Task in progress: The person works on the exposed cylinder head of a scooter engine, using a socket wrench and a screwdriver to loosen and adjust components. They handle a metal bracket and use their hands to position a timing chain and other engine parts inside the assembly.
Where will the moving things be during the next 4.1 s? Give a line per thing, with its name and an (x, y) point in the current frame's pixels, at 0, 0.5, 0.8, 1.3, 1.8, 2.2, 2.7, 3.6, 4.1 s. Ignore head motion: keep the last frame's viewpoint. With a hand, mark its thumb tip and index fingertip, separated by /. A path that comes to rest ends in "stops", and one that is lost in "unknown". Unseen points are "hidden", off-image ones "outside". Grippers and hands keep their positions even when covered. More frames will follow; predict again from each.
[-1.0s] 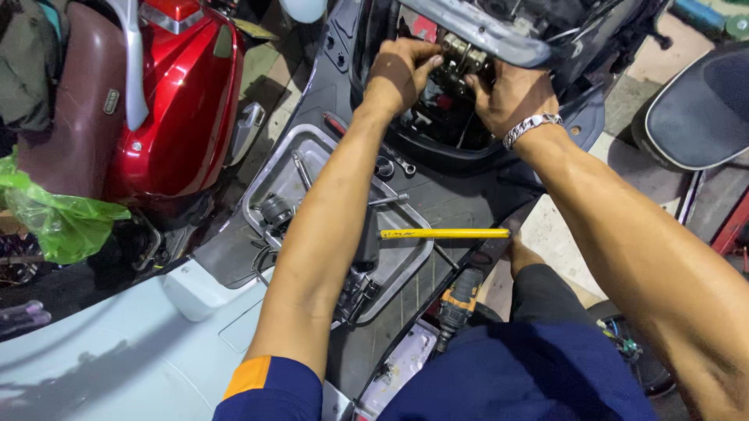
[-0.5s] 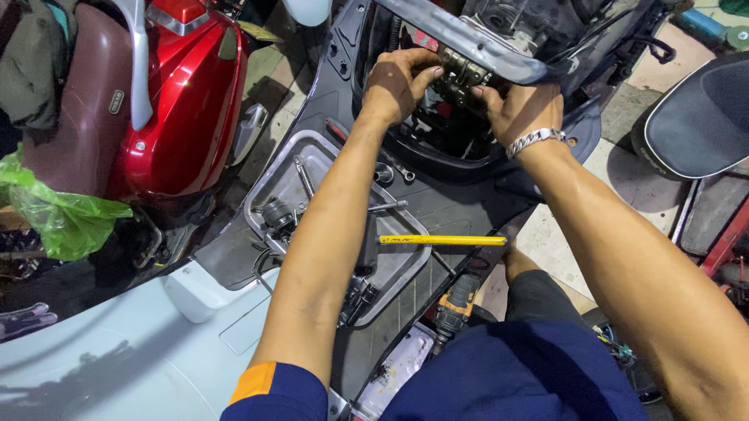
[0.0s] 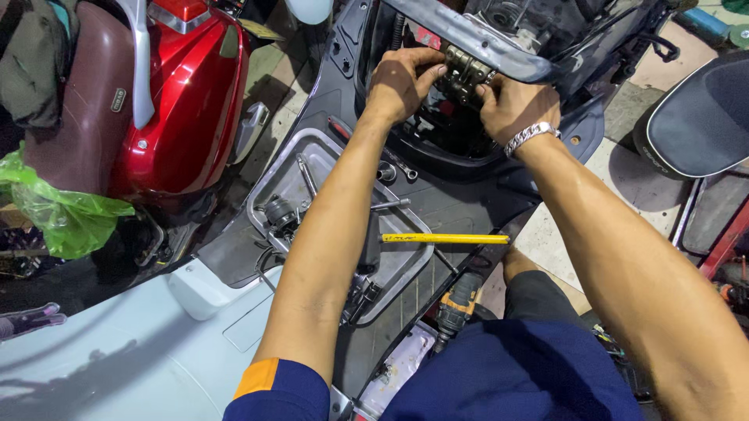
metal camshaft and rocker arm assembly: (466, 70) (467, 72) (466, 70) (460, 81) (464, 88) (460, 82) (464, 97) (464, 105) (466, 103)
left hand: (443, 67)/(440, 55) (444, 67)/(441, 56) (445, 70)/(442, 59) (441, 75)/(439, 61) (441, 73)/(438, 64) (433, 103)/(430, 81) (439, 118)/(443, 97) stops
right hand: (477, 91)/(490, 90) (476, 89)/(491, 88) (477, 87)/(493, 89) (419, 122)/(433, 124) (459, 138)/(472, 109) (471, 162)/(476, 110) (485, 167)/(481, 115) (491, 190)/(472, 140) (488, 184)/(467, 137)

